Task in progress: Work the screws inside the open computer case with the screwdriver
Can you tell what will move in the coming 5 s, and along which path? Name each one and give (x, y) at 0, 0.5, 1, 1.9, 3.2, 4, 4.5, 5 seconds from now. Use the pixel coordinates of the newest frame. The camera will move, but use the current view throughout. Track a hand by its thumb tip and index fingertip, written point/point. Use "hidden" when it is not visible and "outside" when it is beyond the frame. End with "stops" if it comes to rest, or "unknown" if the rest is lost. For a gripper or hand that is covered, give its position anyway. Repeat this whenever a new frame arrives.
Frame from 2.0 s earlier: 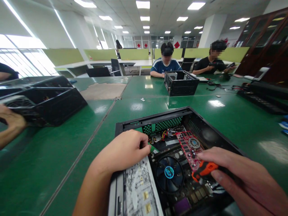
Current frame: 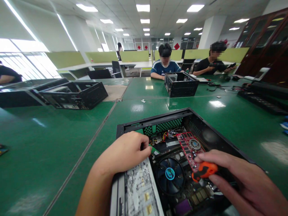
orange and black screwdriver: (204, 171) (204, 179) (210, 181) (212, 187) (160, 146) (158, 148) (166, 177) (165, 177)
right hand: (212, 179)/(202, 158) (203, 181)/(198, 169) (211, 182)/(207, 162) (214, 193)/(214, 186) (163, 148)/(157, 145) (163, 149)/(150, 147) (175, 178)/(159, 182) (175, 180)/(159, 185)

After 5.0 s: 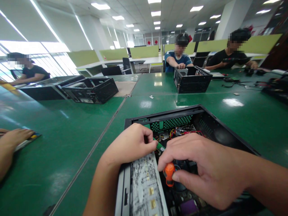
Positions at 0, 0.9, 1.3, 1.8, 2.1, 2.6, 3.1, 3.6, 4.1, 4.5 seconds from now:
orange and black screwdriver: (170, 174) (185, 136) (185, 137) (183, 138) (182, 138) (182, 137) (183, 137) (192, 156) (194, 161) (205, 176)
right hand: (181, 179)/(163, 181) (189, 138)/(174, 135) (190, 135)/(176, 136) (187, 137)/(173, 136) (185, 140)/(177, 139) (186, 136)/(173, 138) (186, 140)/(178, 141) (195, 154)/(177, 155) (197, 160)/(182, 163) (211, 192)/(208, 178)

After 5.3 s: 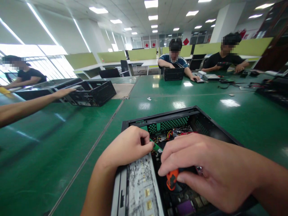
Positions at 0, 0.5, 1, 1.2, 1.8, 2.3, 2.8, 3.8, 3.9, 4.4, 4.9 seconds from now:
orange and black screwdriver: (172, 179) (170, 180) (170, 179) (170, 180) (168, 146) (165, 148) (164, 153) (191, 170) (193, 164) (189, 165) (192, 171)
right hand: (183, 179)/(161, 183) (181, 185)/(160, 189) (180, 184)/(159, 186) (179, 187)/(160, 186) (173, 150)/(163, 147) (170, 152)/(158, 149) (165, 158)/(157, 156) (194, 172)/(184, 175) (199, 169)/(186, 172) (199, 170)/(186, 175) (195, 185)/(194, 176)

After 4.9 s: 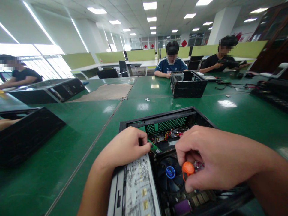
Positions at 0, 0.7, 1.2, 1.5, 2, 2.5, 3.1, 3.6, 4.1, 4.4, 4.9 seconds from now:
orange and black screwdriver: (188, 171) (178, 135) (178, 135) (176, 138) (170, 179) (168, 182) (165, 179) (164, 156) (163, 156) (164, 157) (205, 170)
right hand: (191, 184)/(191, 175) (181, 133)/(170, 132) (181, 134)/(170, 134) (180, 137)/(169, 137) (179, 178)/(164, 169) (179, 183)/(163, 181) (179, 180)/(158, 170) (173, 157)/(159, 151) (172, 157)/(159, 152) (168, 161)/(159, 153) (216, 174)/(200, 156)

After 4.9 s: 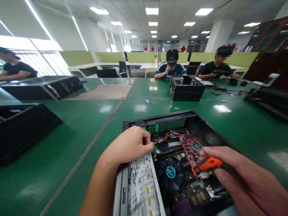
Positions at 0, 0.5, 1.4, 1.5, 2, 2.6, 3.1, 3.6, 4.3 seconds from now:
orange and black screwdriver: (207, 165) (204, 168) (204, 173) (204, 174) (204, 175) (184, 186) (181, 189) (182, 195) (170, 157)
right hand: (216, 169)/(202, 153) (215, 174)/(202, 158) (214, 179)/(202, 164) (214, 179)/(202, 164) (214, 182)/(201, 165) (195, 189)/(180, 180) (194, 193)/(179, 185) (182, 199)/(183, 188) (177, 160)/(165, 154)

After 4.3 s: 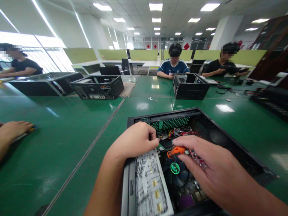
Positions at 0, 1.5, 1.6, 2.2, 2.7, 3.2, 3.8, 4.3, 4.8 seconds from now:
orange and black screwdriver: (177, 152) hidden (214, 164) (211, 165) (209, 164) (210, 164) (211, 164) stops

